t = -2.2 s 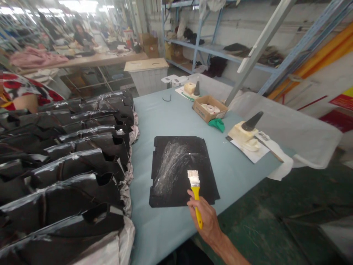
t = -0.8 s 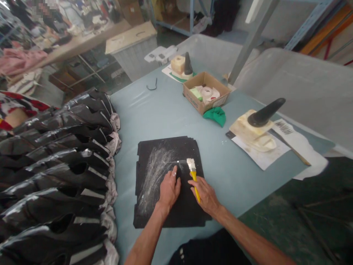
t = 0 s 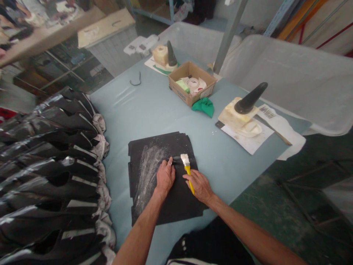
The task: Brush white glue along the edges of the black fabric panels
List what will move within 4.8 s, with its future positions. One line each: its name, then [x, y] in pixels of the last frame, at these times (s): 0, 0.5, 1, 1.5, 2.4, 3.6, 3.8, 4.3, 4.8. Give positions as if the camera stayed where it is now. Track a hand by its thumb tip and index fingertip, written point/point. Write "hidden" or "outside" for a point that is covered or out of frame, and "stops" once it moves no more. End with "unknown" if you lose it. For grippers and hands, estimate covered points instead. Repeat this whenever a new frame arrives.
yellow-handled glue brush: [188, 172] [188, 171] [188, 171] [188, 171] [201, 176] [296, 210] [341, 219] outside outside
black glue-streaked work mat: [163, 177] [163, 177] [163, 177] [163, 176] [180, 175] [184, 168] stops
left hand: [172, 166]/[172, 158] [172, 165]/[170, 157] [172, 167]/[171, 158] [174, 167]/[171, 157] [189, 200]/[190, 184] [190, 186]/[189, 172] [191, 187]/[191, 173] [203, 171]/[196, 174] outside
right hand: [188, 180]/[183, 177] [187, 180]/[183, 176] [187, 180]/[184, 176] [187, 180]/[184, 176] [202, 187]/[195, 182] outside/[301, 203] outside outside unknown

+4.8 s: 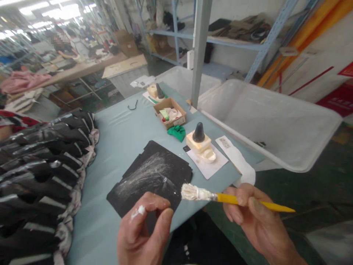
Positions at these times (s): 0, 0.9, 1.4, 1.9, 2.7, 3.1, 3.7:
yellow-handled glue brush: [231, 199] [212, 220] [244, 198] [347, 189] [259, 210] [255, 210] [281, 205]
left hand: [166, 209]/[168, 219] [180, 232]/[183, 237] [214, 202]/[213, 212] [180, 204]/[181, 211] [207, 217]/[211, 217] [205, 210]/[211, 208] [152, 202]/[156, 213]
right hand: [249, 196]/[239, 207] [222, 214]/[220, 224] [257, 192]/[249, 197] [325, 176]/[327, 189] [265, 199]/[261, 210] [255, 198]/[254, 208] [290, 200]/[285, 207]

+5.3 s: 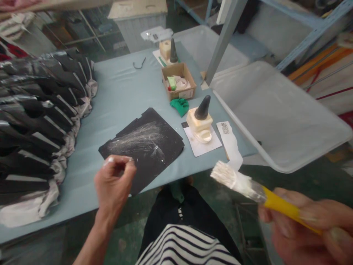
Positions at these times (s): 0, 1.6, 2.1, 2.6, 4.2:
yellow-handled glue brush: [281, 205] [207, 209] [202, 203] [212, 209] hidden
left hand: [133, 161]/[133, 164] [166, 188]/[170, 188] [158, 176]/[162, 185] [168, 188]/[171, 185] [184, 198]/[181, 206]
right hand: [302, 216]/[288, 216] [215, 212]/[204, 230] [218, 211]/[205, 224] [221, 213]/[215, 228] unknown

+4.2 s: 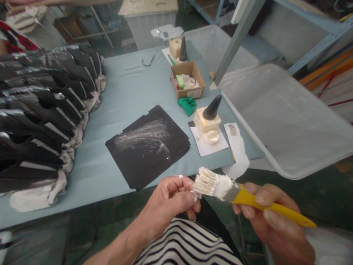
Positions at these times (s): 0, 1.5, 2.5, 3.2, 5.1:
yellow-handled glue brush: hidden hidden [261, 194] [249, 187] [269, 192]
left hand: [201, 193]/[194, 201] [146, 167]/[144, 175] [198, 184]/[204, 189] [195, 179]/[194, 186] [160, 155]/[159, 160]

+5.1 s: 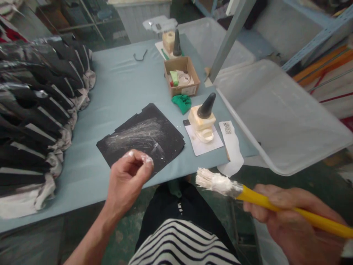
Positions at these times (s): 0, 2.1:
yellow-handled glue brush: [262, 201] [242, 225]
left hand: [150, 160]/[149, 165] [181, 208]/[179, 208]
right hand: [276, 209]/[277, 209] [252, 246]/[259, 255]

